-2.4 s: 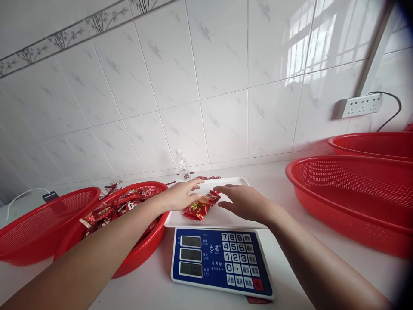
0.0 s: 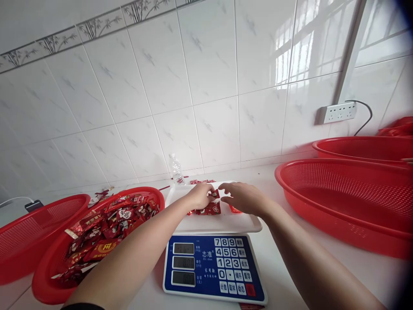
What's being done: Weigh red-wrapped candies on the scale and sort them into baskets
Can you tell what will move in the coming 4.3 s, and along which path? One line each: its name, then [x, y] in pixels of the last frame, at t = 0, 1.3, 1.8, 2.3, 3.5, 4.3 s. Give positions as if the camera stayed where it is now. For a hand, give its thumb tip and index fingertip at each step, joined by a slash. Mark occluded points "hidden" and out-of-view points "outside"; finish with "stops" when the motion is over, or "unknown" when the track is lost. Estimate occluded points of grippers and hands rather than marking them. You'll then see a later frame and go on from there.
large red packet with gold print: [192, 212] [197, 203] [199, 194] [204, 189] [309, 185] [309, 185]
dark red packet with white floral pattern: [210, 208] [210, 208] [210, 208] [210, 208] [210, 199] [198, 203]
small dark red candy: [214, 195] hidden [323, 195] stops
left hand: [214, 198]/[217, 197] [200, 210]/[200, 199] [204, 204]/[201, 178] [209, 188]/[199, 172] [207, 207]/[208, 190] [196, 209]/[193, 192]
right hand: [223, 197]/[218, 192] [273, 162]/[266, 155] [205, 194]/[205, 193] [206, 183]/[212, 192] [224, 184]/[221, 179] [207, 187]/[206, 195]

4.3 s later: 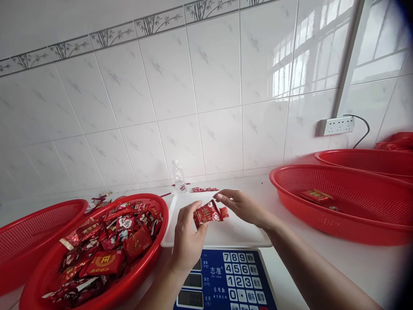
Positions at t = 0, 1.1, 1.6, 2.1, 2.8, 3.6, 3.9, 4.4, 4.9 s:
dark red packet with white floral pattern: [207, 214] [205, 213] [206, 212] [198, 214] [208, 220] [209, 222] [211, 221] [205, 219] [205, 219]
left hand: [204, 220]/[200, 201] [205, 215]/[204, 209] [202, 213]/[201, 209] [199, 214]/[197, 203] [209, 225]/[210, 209] [211, 227]/[212, 209] [211, 226]/[212, 209] [158, 221]/[169, 218] [110, 285]/[117, 255]
right hand: [216, 196]/[214, 205] [204, 219]/[208, 221] [206, 215]/[204, 213] [223, 210]/[217, 201] [213, 223]/[205, 222] [214, 224]/[207, 225] [213, 223]/[208, 226] [218, 222]/[210, 215] [220, 222]/[211, 210]

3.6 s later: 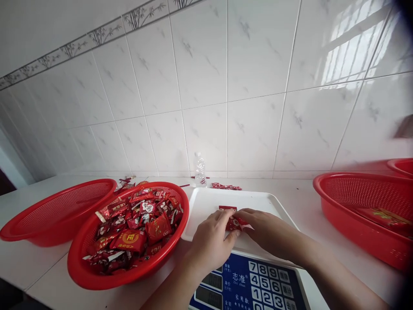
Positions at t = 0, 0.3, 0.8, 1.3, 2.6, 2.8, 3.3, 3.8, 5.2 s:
small orange-red candy: [227, 208] [227, 208] [227, 208] [227, 208] hidden hidden hidden hidden [235, 223]
large red packet with gold emblem: [130, 240] [130, 240] [133, 242] [135, 244] [210, 232] [228, 228] [230, 232] [225, 230] hidden
left hand: [238, 231]/[240, 211] [238, 229]/[239, 211] [182, 214]/[192, 212] [134, 262]/[140, 235] [211, 223]/[206, 207] [233, 227]/[222, 205] [225, 223]/[223, 215] [225, 223]/[220, 216] [170, 244]/[173, 219]
right hand: [240, 227]/[231, 226] [239, 226]/[232, 227] [246, 227]/[235, 216] [249, 227]/[237, 211] [225, 235]/[210, 224] [232, 219]/[222, 224] [232, 221]/[227, 226] [226, 226]/[223, 225] [230, 220]/[219, 201]

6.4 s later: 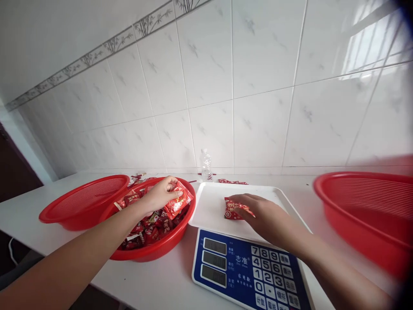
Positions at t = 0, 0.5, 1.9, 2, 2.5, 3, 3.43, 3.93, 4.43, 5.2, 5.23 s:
dark red packet with white floral pattern: [234, 209] [249, 213] [259, 220] stops
small orange-red candy: [247, 209] [260, 214] [267, 211] [268, 211] [268, 211] [267, 211] [267, 211] [269, 210] [270, 209] [260, 193] [259, 191]
square bright red packet: [177, 200] [225, 215] [234, 212] stops
small dark red candy with white label: hidden hidden hidden hidden hidden [165, 194] [201, 182] [221, 194] [231, 196] stops
small orange-red candy: hidden hidden hidden hidden hidden [165, 205] [199, 187] [244, 204] stops
left hand: [184, 192]/[180, 188] [233, 220]/[228, 202] [166, 238]/[172, 218] [164, 239]/[174, 221] [168, 235]/[179, 220] [169, 206]/[168, 198] [199, 188]/[198, 191] [230, 200]/[224, 186] [238, 174]/[231, 170] [231, 182]/[235, 176] [231, 183]/[236, 177]
right hand: [238, 207]/[228, 201] [255, 213]/[254, 223] [262, 209]/[249, 201] [262, 210]/[248, 201] [261, 210]/[248, 201] [261, 211]/[248, 201] [262, 210]/[248, 200] [263, 211]/[251, 200] [269, 215]/[254, 204] [263, 190]/[250, 183] [262, 189]/[250, 182]

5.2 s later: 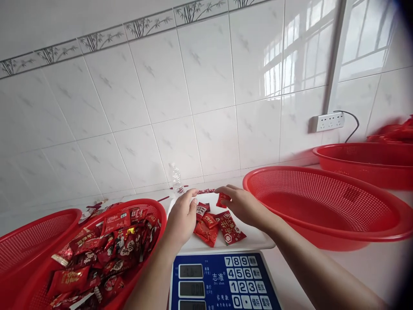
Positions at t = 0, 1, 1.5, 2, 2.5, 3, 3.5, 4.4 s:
dark red packet with white floral pattern: [230, 227] [222, 219] [213, 210] [213, 210] [213, 210] [213, 210] [213, 210] [220, 214]
small orange-red candy: [223, 201] [175, 188] [175, 188] [190, 192] [207, 197] hidden hidden hidden
small orange-red candy: [210, 220] [210, 220] [210, 220] [210, 220] [210, 220] [210, 220] [204, 204] [185, 190]
left hand: [197, 199]/[201, 191] [174, 187]/[173, 184] [174, 187]/[172, 184] [190, 191]/[187, 187] [204, 202]/[207, 194] [201, 217]/[206, 206] [211, 202]/[214, 202] [185, 189]/[184, 184]

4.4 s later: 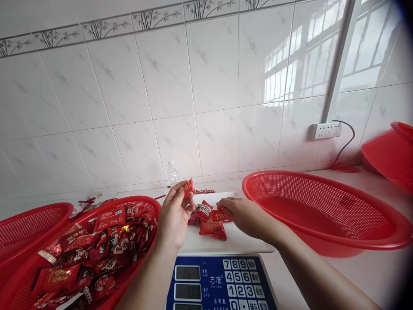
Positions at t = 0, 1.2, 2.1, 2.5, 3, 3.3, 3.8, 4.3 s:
dark red packet with white floral pattern: [221, 215] [222, 198] [214, 197] [269, 168] [297, 203] [318, 229] stops
small dark red candy with white label: [204, 209] [204, 209] [205, 210] [206, 211] [203, 208] [212, 212] [213, 205] [282, 174]
left hand: [187, 187]/[187, 182] [192, 189]/[193, 187] [220, 204]/[222, 198] [203, 207]/[208, 204] [204, 221]/[212, 217] [201, 220]/[212, 223] [212, 206]/[212, 204] [211, 224]/[210, 217]
right hand: [227, 206]/[224, 215] [224, 205]/[219, 203] [214, 200]/[215, 208] [275, 159]/[263, 168] [275, 160]/[266, 162] [218, 204]/[214, 197] [213, 209]/[221, 215] [258, 162]/[255, 163]

